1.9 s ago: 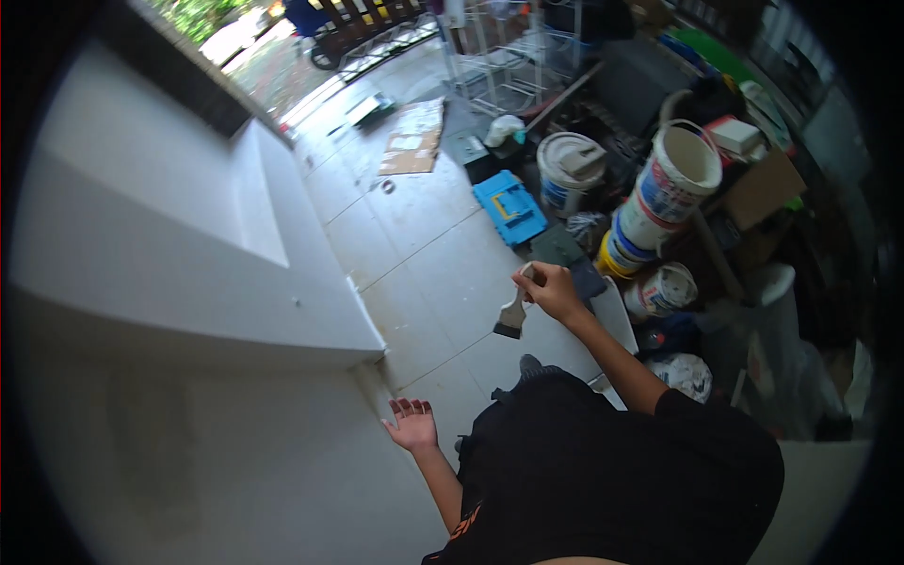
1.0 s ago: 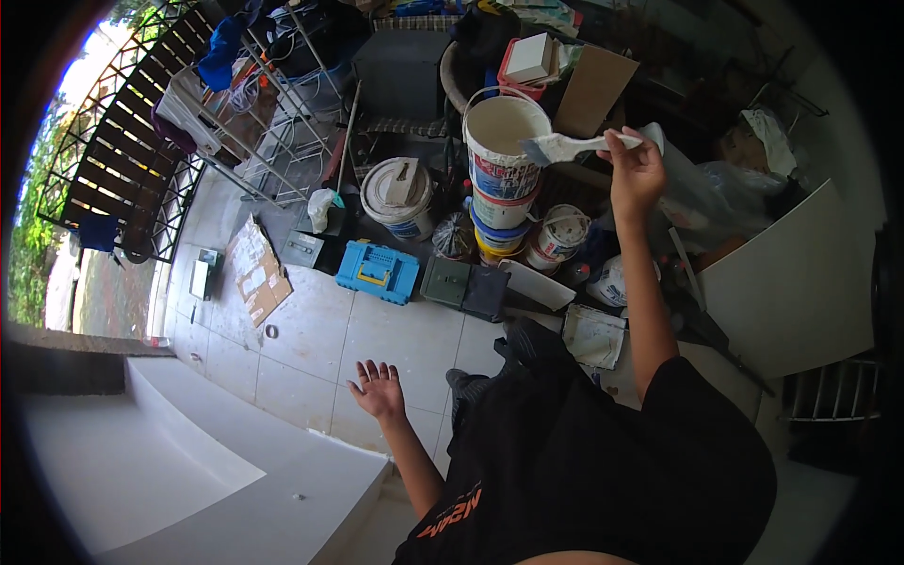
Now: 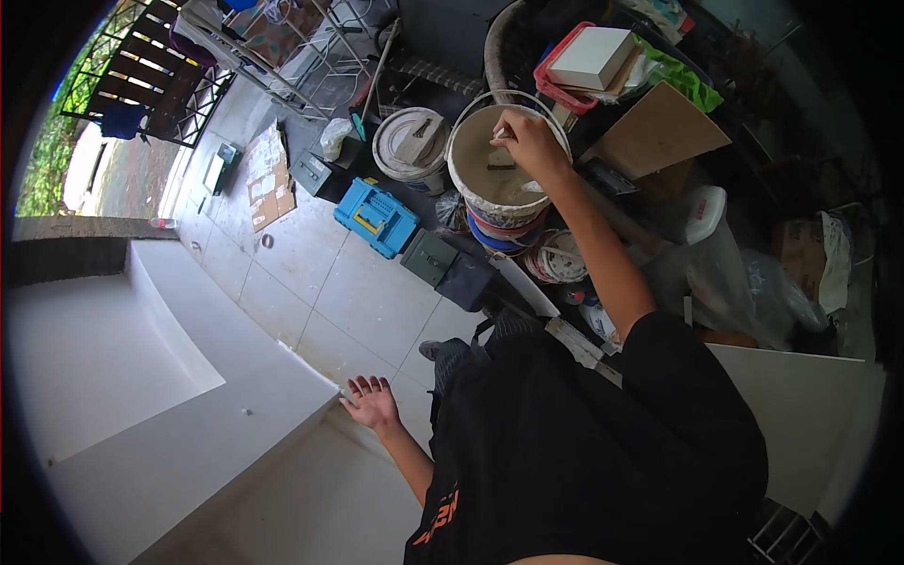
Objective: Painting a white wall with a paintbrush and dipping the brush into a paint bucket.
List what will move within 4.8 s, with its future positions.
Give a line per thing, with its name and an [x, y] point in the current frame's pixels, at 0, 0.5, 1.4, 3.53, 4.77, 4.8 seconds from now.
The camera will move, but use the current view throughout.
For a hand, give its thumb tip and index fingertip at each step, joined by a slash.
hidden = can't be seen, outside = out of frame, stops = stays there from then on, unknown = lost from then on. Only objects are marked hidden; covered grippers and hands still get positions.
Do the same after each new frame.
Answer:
white-handled paintbrush: [501, 150] [502, 154] [541, 148] [368, 450] outside outside
left hand: [339, 399]/[349, 379] [338, 397]/[347, 378] [342, 389]/[351, 368] [378, 533]/[349, 510] outside outside
right hand: [494, 141]/[503, 132] [496, 141]/[504, 132] [603, 135]/[599, 132] [338, 414]/[340, 422] [316, 561]/[320, 564] outside

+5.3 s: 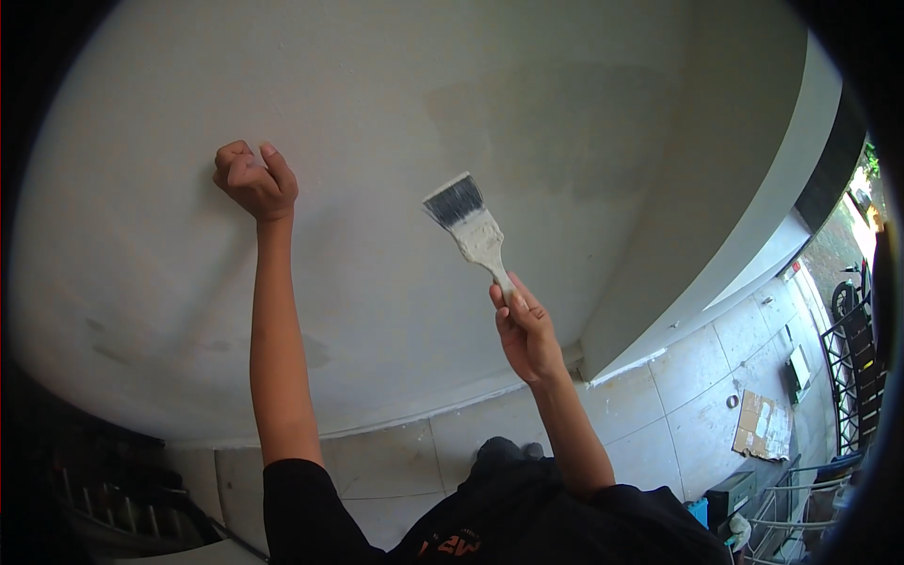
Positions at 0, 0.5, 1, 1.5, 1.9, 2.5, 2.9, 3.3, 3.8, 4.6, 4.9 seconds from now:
white-handled paintbrush: [480, 240] [456, 244] [428, 182] [424, 172] [423, 181] [490, 186] [493, 212] [485, 199] [495, 189] [477, 186] [488, 185]
right hand: [518, 296]/[500, 274] [475, 279]/[449, 279] [448, 211]/[425, 230] [441, 204]/[421, 223] [444, 212]/[419, 230] [503, 232]/[508, 203] [506, 252]/[510, 227] [498, 243]/[501, 217] [520, 223]/[498, 222] [494, 210]/[475, 232] [509, 215]/[486, 235]

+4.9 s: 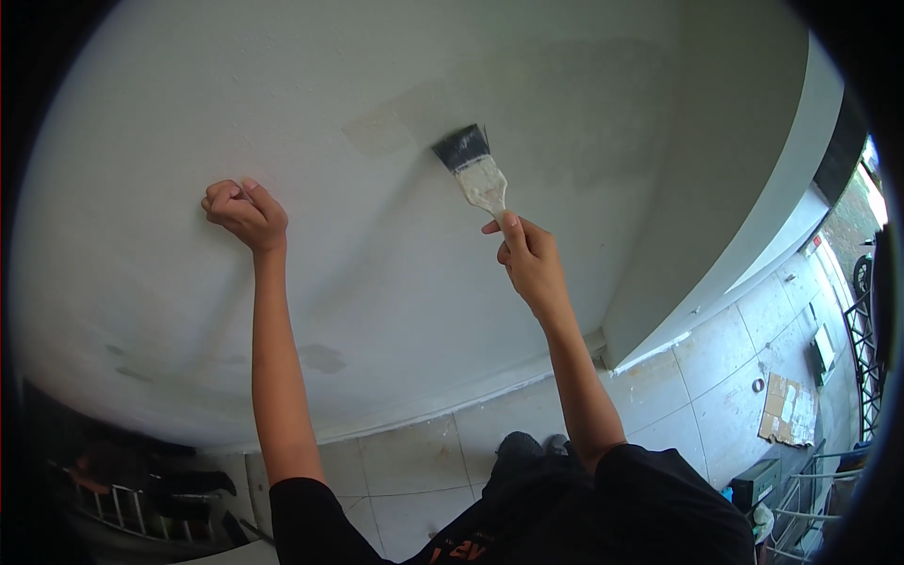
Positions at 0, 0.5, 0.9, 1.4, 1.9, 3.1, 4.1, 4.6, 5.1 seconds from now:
white-handled paintbrush: [483, 184] [481, 164] [475, 133] [496, 152] [494, 181] [541, 241] [517, 207] [493, 224] [502, 254]
right hand: [507, 214]/[486, 235] [496, 196]/[482, 226] [498, 174]/[480, 214] [520, 198]/[508, 188] [514, 218]/[514, 199] [555, 264]/[558, 265] [536, 235]/[540, 240] [508, 255]/[512, 265] [514, 276]/[505, 293]

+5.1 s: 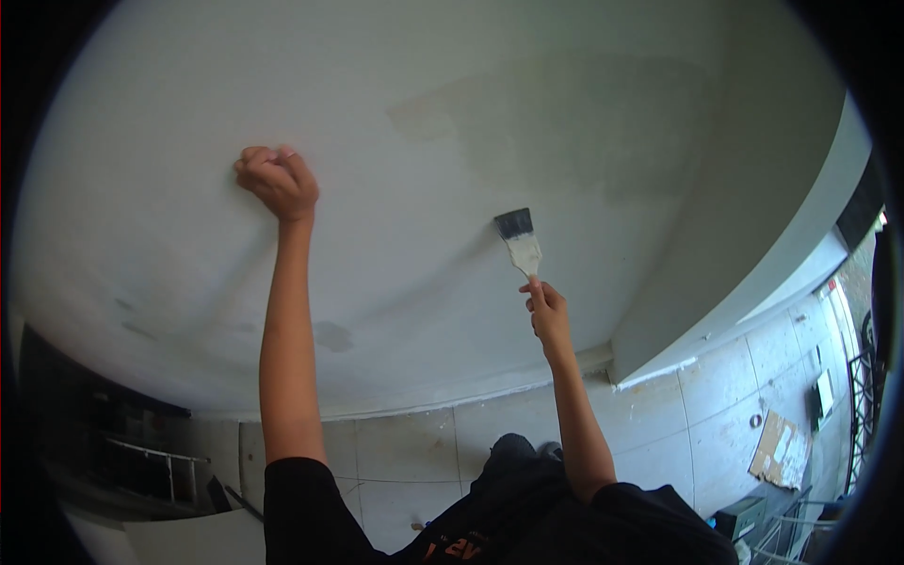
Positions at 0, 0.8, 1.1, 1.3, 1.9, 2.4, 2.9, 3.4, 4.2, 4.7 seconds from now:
white-handled paintbrush: [525, 253] [512, 277] [505, 295] [495, 209] [461, 177] [472, 171] [462, 162] [479, 188] [521, 329] [614, 559]
left hand: [288, 145]/[278, 153] [239, 119]/[225, 94] [247, 142]/[236, 110] [249, 137]/[240, 103] [249, 140]/[235, 110] [247, 141]/[235, 111] [246, 144]/[235, 114] [248, 140]/[235, 111] [240, 145]/[231, 114] [310, 231]/[276, 212]
right hand: [535, 276]/[523, 291] [525, 319]/[528, 300] [517, 330]/[524, 310] [513, 260]/[517, 228] [489, 210]/[484, 182] [494, 219]/[491, 191] [478, 215]/[469, 210] [486, 221]/[475, 243] [527, 358]/[518, 366] outside

